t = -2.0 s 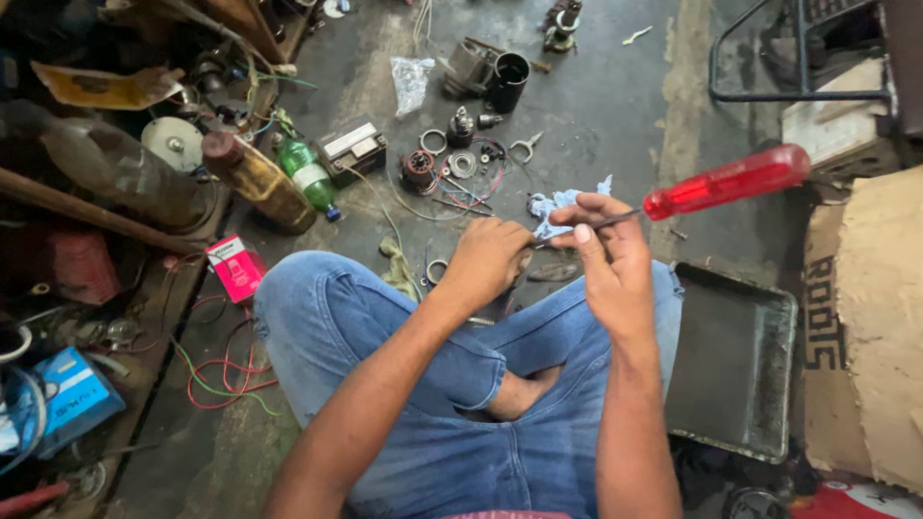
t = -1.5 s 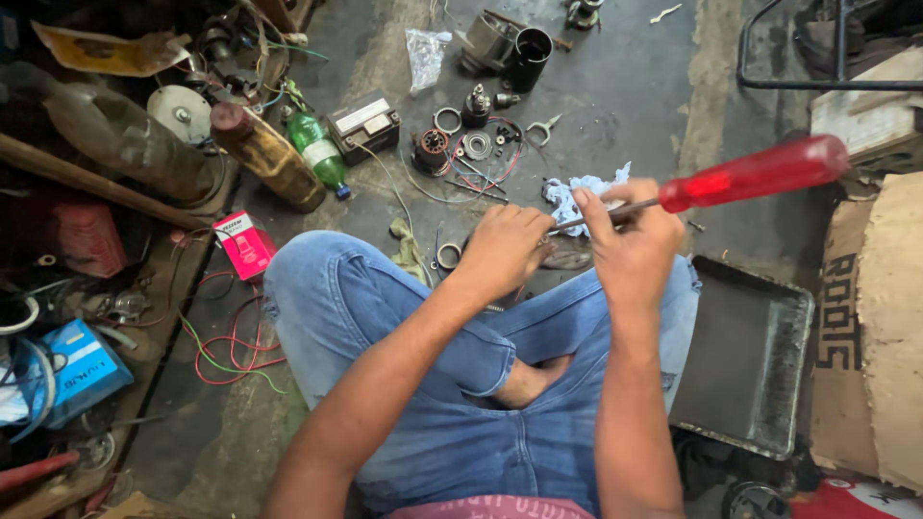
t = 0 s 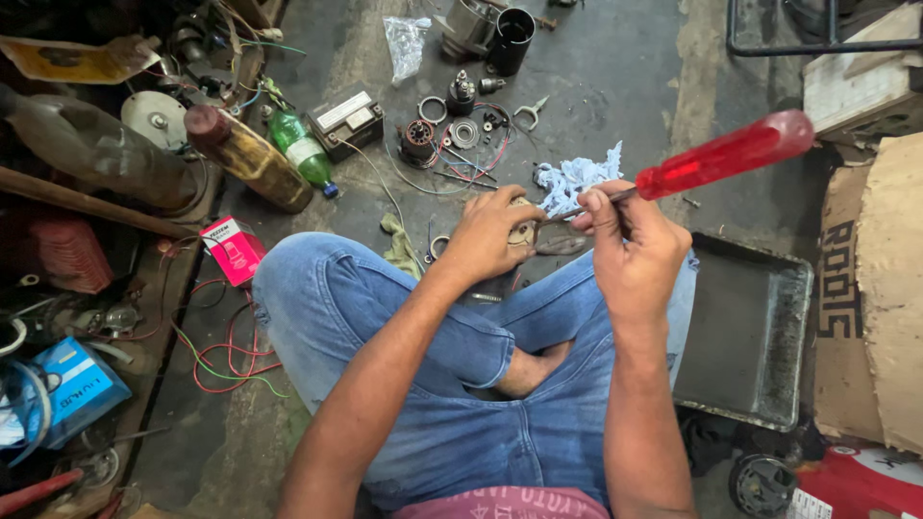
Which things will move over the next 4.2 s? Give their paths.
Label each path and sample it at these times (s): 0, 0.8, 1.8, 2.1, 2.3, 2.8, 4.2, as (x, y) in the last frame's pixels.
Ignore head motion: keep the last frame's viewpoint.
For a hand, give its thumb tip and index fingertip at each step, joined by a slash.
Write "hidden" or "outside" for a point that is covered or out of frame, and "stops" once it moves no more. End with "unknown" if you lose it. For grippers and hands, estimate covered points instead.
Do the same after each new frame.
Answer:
long red-handled screwdriver: (663, 179) (663, 186) (635, 178) (639, 157) (654, 162) (634, 163) (624, 152)
left hand: (531, 255)/(545, 219) (545, 233)/(546, 217) (523, 246)/(518, 196) (527, 243)/(519, 194) (526, 248)/(519, 196) (549, 221)/(559, 211) (557, 215)/(553, 202)
right hand: (594, 188)/(593, 190) (752, 182)/(765, 110) (711, 112)/(665, 174) (783, 68)/(683, 153) (824, 70)/(677, 115) (767, 103)/(646, 129) (737, 103)/(672, 77)

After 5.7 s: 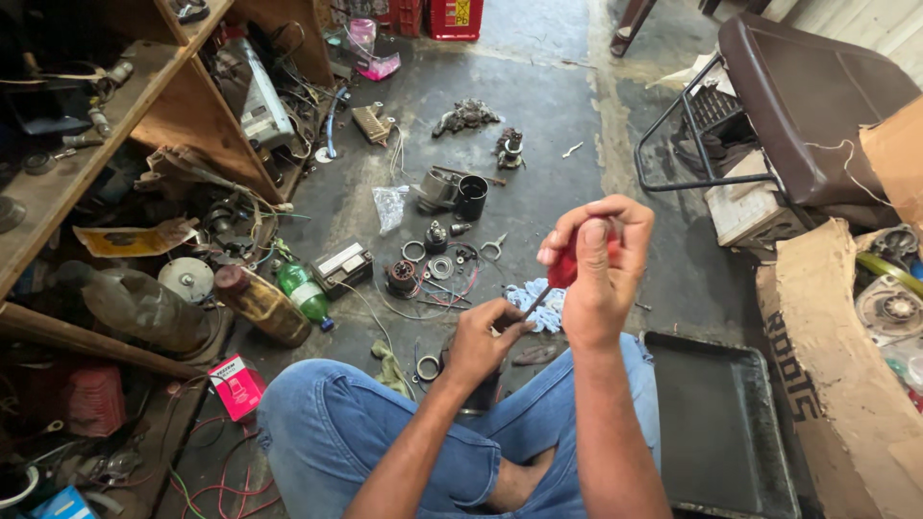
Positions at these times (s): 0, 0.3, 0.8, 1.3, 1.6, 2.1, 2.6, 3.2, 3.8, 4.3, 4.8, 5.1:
long red-handled screwdriver: (560, 274) (558, 273) (557, 275) (555, 273) (554, 273) (554, 272) (554, 266) (556, 266) (563, 274) (576, 274) (588, 269) (592, 273)
black motor with round tan end plate: (485, 375) (484, 375) (485, 374) (486, 372) (486, 374) (486, 373) (486, 373) (485, 374) (485, 365) (481, 360) (482, 357) (475, 352)
left hand: (529, 327)/(518, 317) (522, 328)/(525, 310) (526, 329)/(524, 310) (525, 327)/(515, 316) (523, 329)/(520, 307) (526, 330)/(520, 313) (518, 330)/(514, 317) (517, 329)/(526, 314) (505, 350)/(498, 307) (499, 352)/(488, 308) (495, 327)/(494, 313) (479, 312)/(477, 298)
right hand: (600, 225)/(592, 209) (618, 222)/(578, 206) (614, 232)/(582, 213) (608, 244)/(575, 221) (616, 237)/(563, 231) (605, 211)/(589, 214) (610, 205)/(576, 200) (604, 206)/(581, 197) (624, 221)/(594, 209) (682, 231)/(610, 218) (723, 236)/(642, 212) (738, 254)/(658, 225)

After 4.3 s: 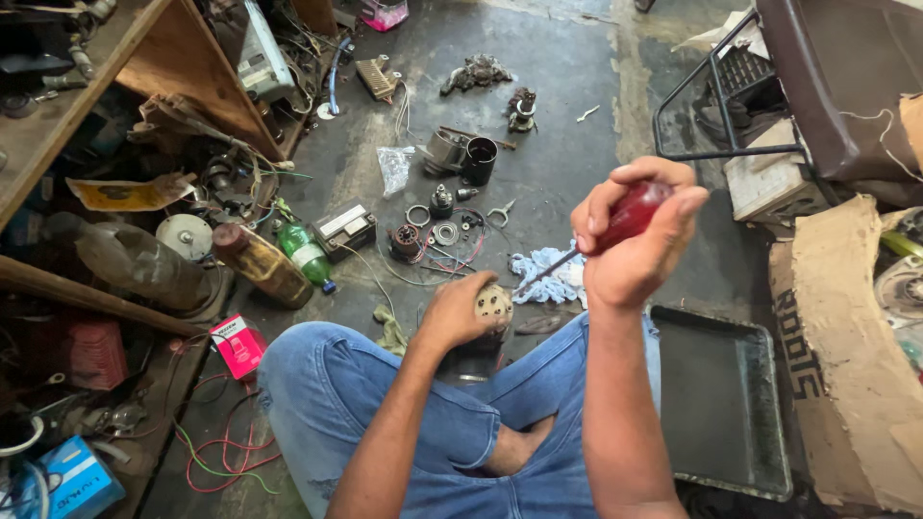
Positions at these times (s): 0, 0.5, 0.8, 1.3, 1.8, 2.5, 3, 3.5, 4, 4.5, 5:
long red-handled screwdriver: (588, 242) (601, 238) (605, 242) (638, 233) (691, 229) (575, 280) (592, 378) (618, 311) (598, 291) (586, 279) (581, 223)
left hand: (502, 320)/(493, 275) (499, 295)/(499, 281) (484, 279)/(482, 265) (492, 285)/(494, 275) (486, 266)/(492, 278) (438, 248)/(445, 276) (445, 235)/(441, 264) (422, 276)/(422, 277) (467, 264)/(474, 253) (487, 289)/(496, 273) (498, 287)/(506, 270)
right hand: (707, 200)/(628, 184) (750, 207)/(663, 179) (765, 226)/(679, 193) (817, 197)/(734, 183) (868, 202)/(803, 174) (667, 271)/(613, 246) (482, 288)/(477, 278) (521, 285)/(512, 284) (516, 281)/(509, 287) (498, 273)/(510, 286) (613, 203)/(609, 156)

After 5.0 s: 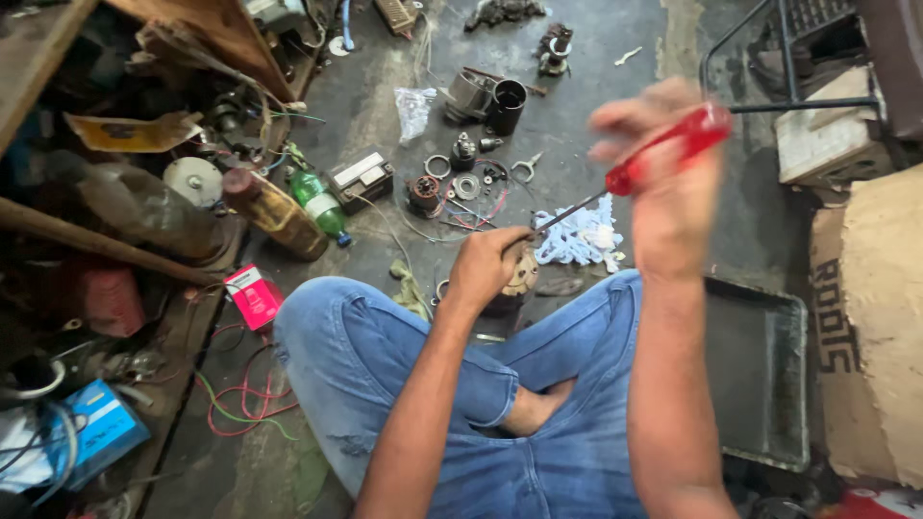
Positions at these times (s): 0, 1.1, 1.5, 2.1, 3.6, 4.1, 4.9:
long red-handled screwdriver: (623, 180) (579, 179) (574, 179) (578, 176) stops
left hand: (519, 246)/(528, 229) (519, 292)/(501, 242) (519, 293)/(501, 243) (523, 296)/(500, 242) (528, 297)/(504, 239) (527, 297)/(502, 235) (525, 229)/(523, 218)
right hand: (665, 159)/(662, 104) (625, 78)/(620, 128) (606, 90)/(608, 138) (633, 84)/(589, 124) (686, 60)/(606, 112) (675, 61)/(604, 108) (659, 85)/(604, 88)

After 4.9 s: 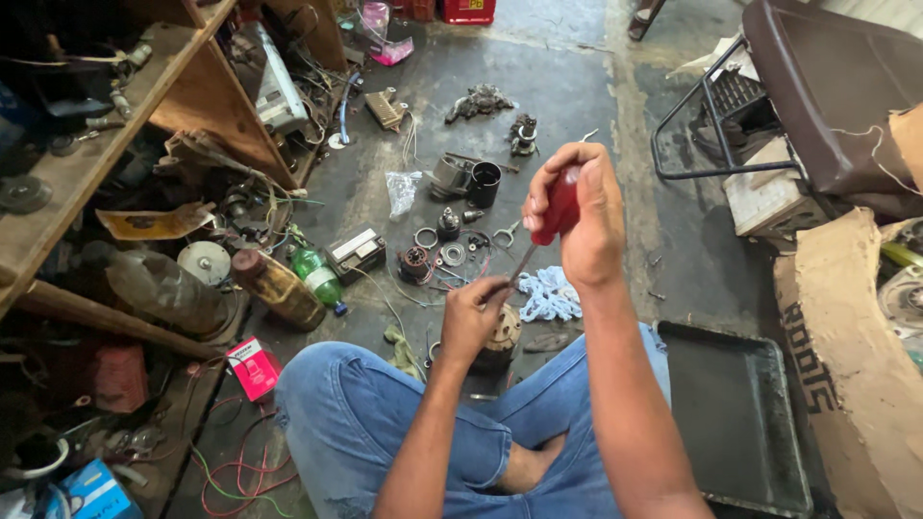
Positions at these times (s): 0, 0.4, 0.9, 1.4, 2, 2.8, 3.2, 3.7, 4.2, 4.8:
left hand: (510, 290)/(507, 280) (513, 287)/(515, 272) (522, 289)/(513, 280) (524, 288)/(515, 280) (522, 285)/(517, 278) (526, 289)/(520, 280) (520, 291)/(527, 274) (524, 292)/(528, 276) (511, 299)/(517, 288) (507, 305)/(507, 296)
right hand: (600, 164)/(558, 168) (611, 153)/(564, 168) (605, 157)/(566, 171) (599, 157)/(572, 170) (619, 156)/(574, 175) (628, 169)/(583, 168) (637, 152)/(573, 190) (527, 221)/(539, 236) (522, 252)/(516, 235) (515, 251)/(525, 254)

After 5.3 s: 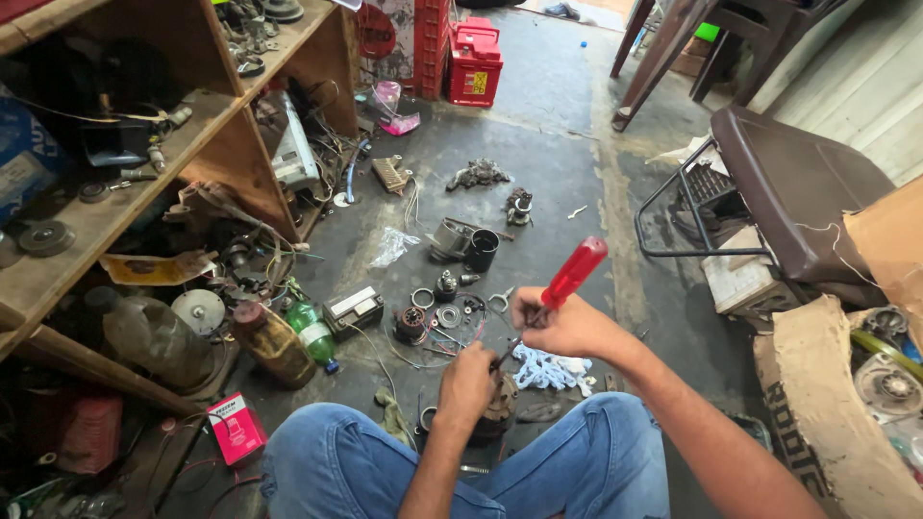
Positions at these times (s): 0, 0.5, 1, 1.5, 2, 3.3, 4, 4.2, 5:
long red-handled screwdriver: (551, 300) (543, 297) (544, 293) (548, 293) (549, 298) (587, 275) (607, 323) (579, 340) (556, 329)
left hand: (498, 372)/(495, 366) (500, 374)/(494, 367) (497, 372)/(494, 366) (498, 371)/(493, 365) (501, 370)/(496, 368) (475, 352)/(478, 327) (425, 356)/(427, 358) (422, 361)/(422, 362) (457, 399)/(476, 384)
right hand: (525, 338)/(522, 324) (520, 333)/(519, 313) (521, 330)/(520, 311) (518, 325)/(519, 308) (517, 322)/(520, 307) (534, 281)/(545, 308) (547, 317)/(556, 349) (524, 332)/(536, 364) (504, 343)/(520, 356)

